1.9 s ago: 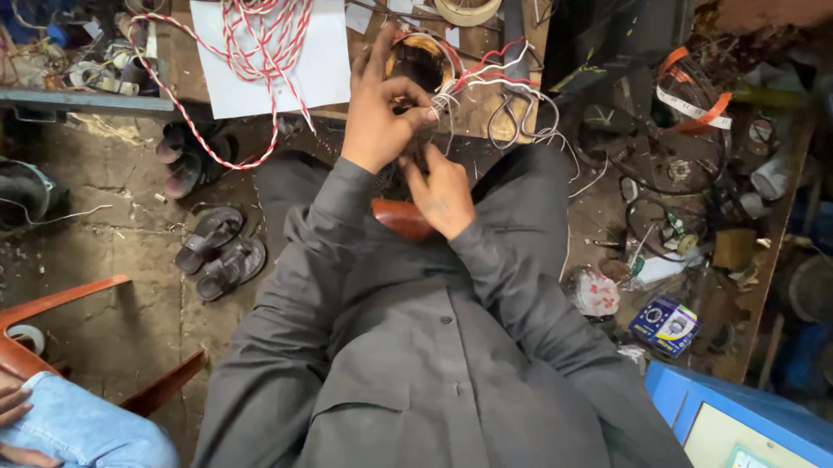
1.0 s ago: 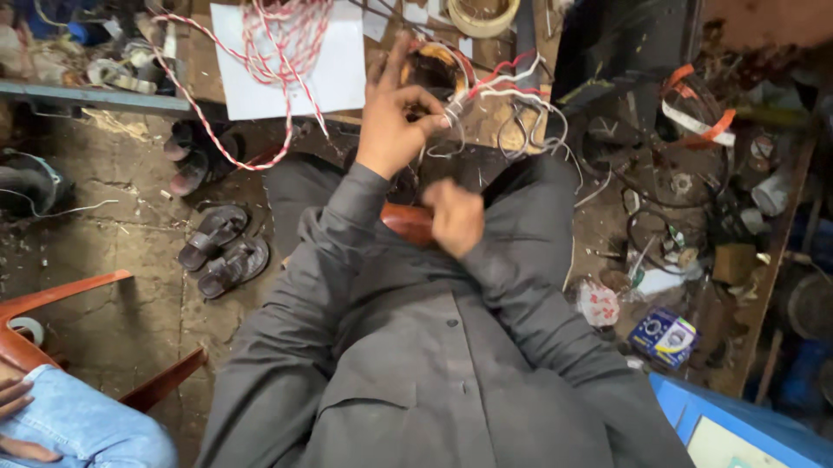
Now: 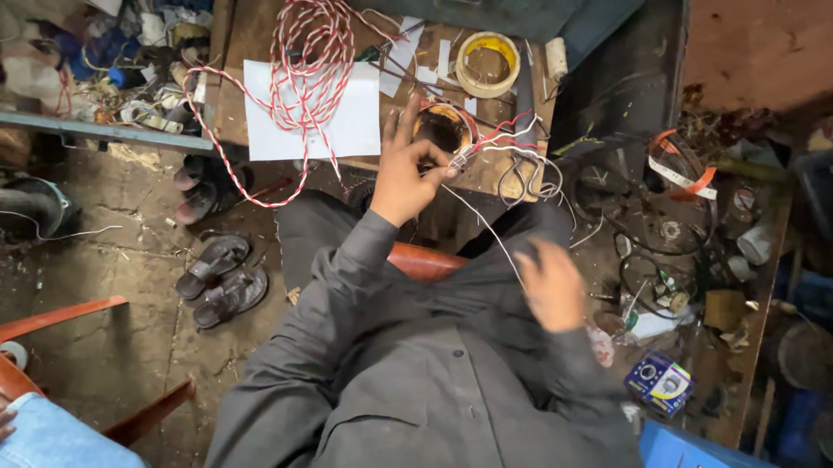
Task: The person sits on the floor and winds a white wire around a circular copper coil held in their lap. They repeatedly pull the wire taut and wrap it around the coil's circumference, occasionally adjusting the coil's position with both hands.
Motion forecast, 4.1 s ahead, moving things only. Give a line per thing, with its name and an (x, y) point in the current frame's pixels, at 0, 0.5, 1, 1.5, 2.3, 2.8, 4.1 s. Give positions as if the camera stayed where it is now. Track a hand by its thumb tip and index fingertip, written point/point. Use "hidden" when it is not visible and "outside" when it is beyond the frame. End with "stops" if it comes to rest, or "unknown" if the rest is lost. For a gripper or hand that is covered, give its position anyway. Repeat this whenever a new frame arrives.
long white binding string: (492, 231) (435, 221) (471, 184) (442, 190) (439, 193) (439, 193) (452, 192)
left hand: (449, 173)/(440, 165) (445, 171)/(426, 158) (433, 165)/(433, 158) (417, 167)/(433, 159) (440, 170)/(430, 154) (444, 173)/(437, 157) (421, 162)/(431, 156)
right hand: (523, 261)/(538, 245) (451, 248)/(444, 240) (499, 198)/(474, 205) (495, 200)/(476, 223) (410, 232)/(418, 234) (408, 241)/(417, 239) (423, 241)/(437, 242)

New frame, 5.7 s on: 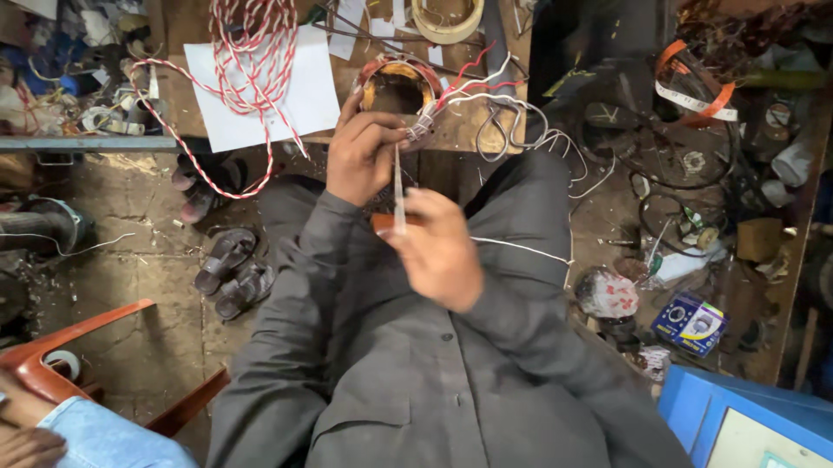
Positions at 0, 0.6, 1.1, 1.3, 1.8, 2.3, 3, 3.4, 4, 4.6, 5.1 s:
round copper-wound motor stator with red and white leads: (397, 96) (405, 99) (404, 97) (406, 101) (404, 106) (390, 112) (412, 126) (418, 136) stops
long white binding string: (398, 190) (576, 202) (600, 202) (604, 206) (477, 206) (433, 180) (409, 168) (429, 220) (430, 170) (425, 223) (429, 208)
left hand: (399, 143)/(397, 139) (400, 142)/(396, 140) (405, 141)/(397, 134) (406, 147)/(398, 137) (401, 150)/(400, 142) (397, 154)/(389, 155) (408, 175)/(404, 175) (413, 187)/(421, 181) (411, 185)/(422, 180) (415, 192)/(419, 186) (411, 195)/(417, 187)
right hand: (397, 234)/(401, 224) (755, 268)/(755, 273) unknown

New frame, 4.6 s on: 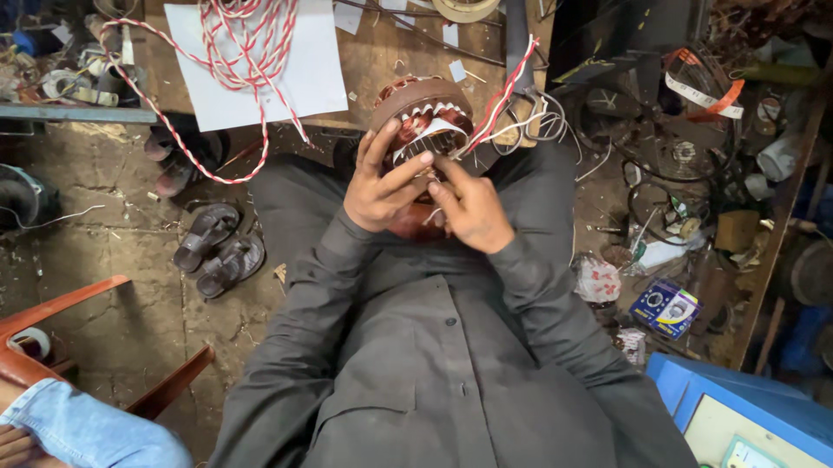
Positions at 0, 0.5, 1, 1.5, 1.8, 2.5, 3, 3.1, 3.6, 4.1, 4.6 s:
long white binding string: (431, 214) (435, 199) (435, 199) (435, 198) (434, 197) (434, 199) (433, 197) (432, 198) (437, 202) (438, 202) (445, 201)
left hand: (421, 181)/(426, 176) (416, 184)/(423, 176) (424, 186)/(416, 183) (423, 186)/(415, 182) (424, 187)/(411, 186) (423, 189)/(409, 185) (421, 188)/(413, 183) (423, 187)/(414, 182) (422, 191)/(408, 185) stops
right hand: (436, 185)/(435, 155) (430, 180)/(430, 156) (429, 184)/(440, 169) (430, 185)/(437, 153) (430, 185)/(435, 153) (428, 186)/(442, 178) (427, 187)/(446, 194) (428, 187)/(444, 191) (429, 189)/(440, 188) (431, 189)/(435, 166) (428, 186)/(444, 192)

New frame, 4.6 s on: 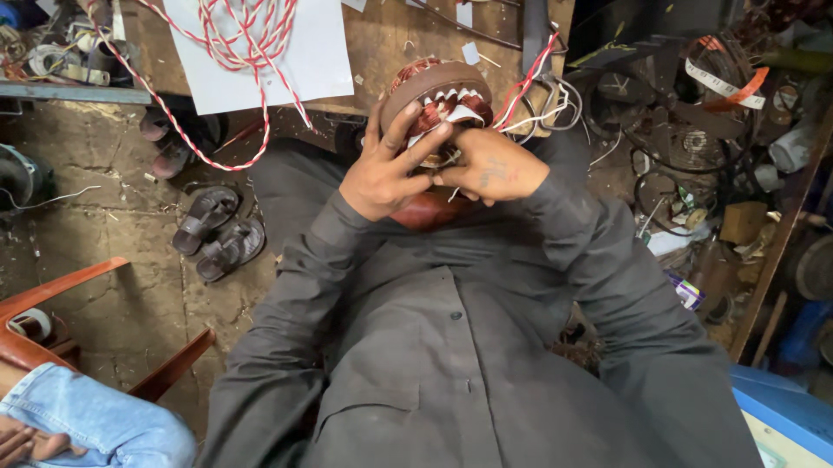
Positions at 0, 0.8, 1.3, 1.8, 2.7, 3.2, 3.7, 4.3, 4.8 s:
round copper-wound motor stator with red and white leads: (435, 105) (435, 115) (432, 113) (434, 118) (428, 125) (430, 123) (428, 120) (429, 103) (425, 89)
long white binding string: (453, 195) (467, 186) (463, 186) (455, 170) (458, 160) (449, 153) (442, 159) (451, 144) (438, 133)
left hand: (422, 185)/(412, 177) (425, 182)/(423, 176) (425, 180)/(426, 173) (428, 182)/(424, 175) (421, 186)/(429, 177) (423, 185)/(425, 177) (419, 189)/(426, 175) (434, 164)/(423, 152) (425, 127)/(413, 115)
right hand: (435, 178)/(452, 184) (477, 154)/(483, 141) (486, 153)/(497, 149) (452, 174)/(460, 170) (463, 164)/(471, 156) (451, 158)/(459, 149) (439, 165)/(443, 145) (455, 123)/(441, 102) (467, 115)/(463, 99)

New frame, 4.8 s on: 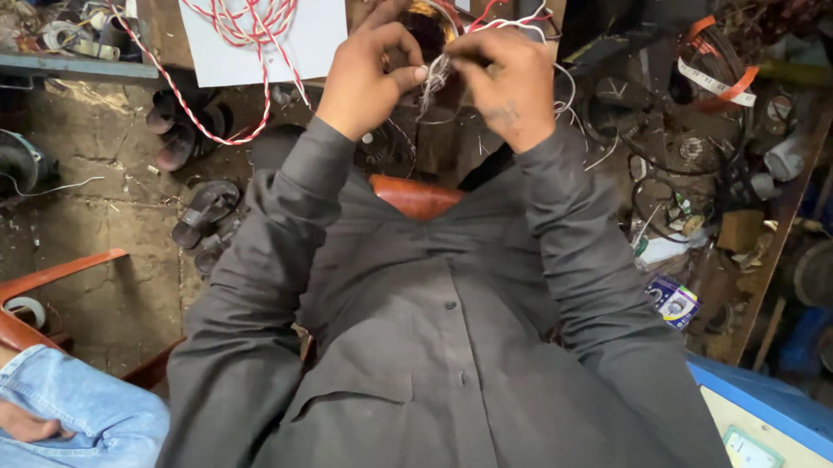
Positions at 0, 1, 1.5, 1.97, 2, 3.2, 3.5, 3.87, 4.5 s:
round copper-wound motor stator with red and white leads: (419, 39) (413, 30) (425, 43) (420, 30) (422, 29) (439, 69) (440, 66) (439, 54) (421, 19)
long white binding string: (432, 83) (529, 245) (501, 184) (473, 205) (477, 204) (442, 116) (438, 119) (433, 117) (423, 86)
left hand: (419, 79)/(408, 66) (436, 110)/(432, 110) (420, 77)/(411, 73) (412, 74)/(406, 60) (413, 75)/(408, 61) (413, 124)/(417, 118) (414, 122)/(421, 118) (418, 105)/(419, 100) (416, 57)/(406, 45)
right hand: (461, 60)/(457, 43) (686, 351)/(684, 344) (702, 394)/(640, 377) (631, 409)/(623, 378) (633, 407)/(627, 372) (458, 114)/(462, 102) (451, 116)/(454, 101) (451, 117)/(457, 82) (410, 104)/(434, 114)

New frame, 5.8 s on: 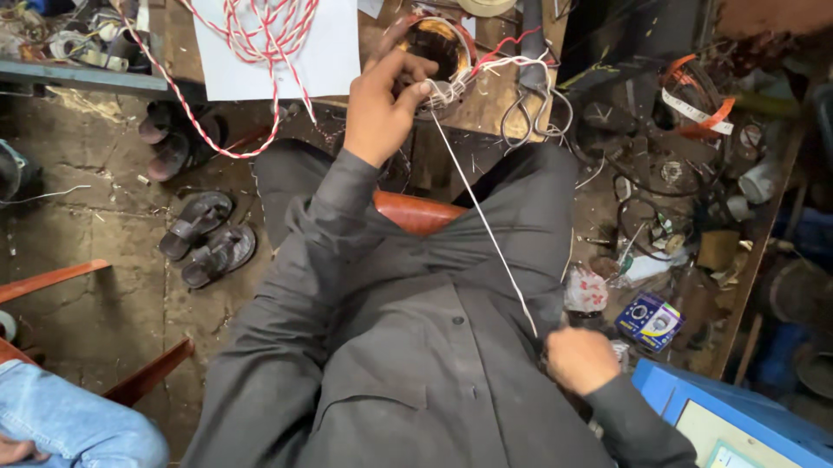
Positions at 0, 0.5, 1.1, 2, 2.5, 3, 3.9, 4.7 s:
long white binding string: (484, 224) (443, 142) (444, 159) (449, 156) (438, 141) (428, 130) (413, 121) (477, 154)
left hand: (423, 86)/(415, 83) (426, 89)/(416, 85) (429, 124)/(421, 98) (423, 106)/(421, 100) (415, 104)/(412, 104) (417, 103)/(418, 100) (427, 113)/(417, 101) (453, 100)/(458, 96)
right hand: (549, 354)/(557, 356) (428, 146)/(450, 127) (456, 209)/(451, 195) (490, 147)/(464, 169) (463, 200)/(442, 212) (388, 187)/(391, 196) (345, 184)/(354, 181) (476, 205)/(489, 215)

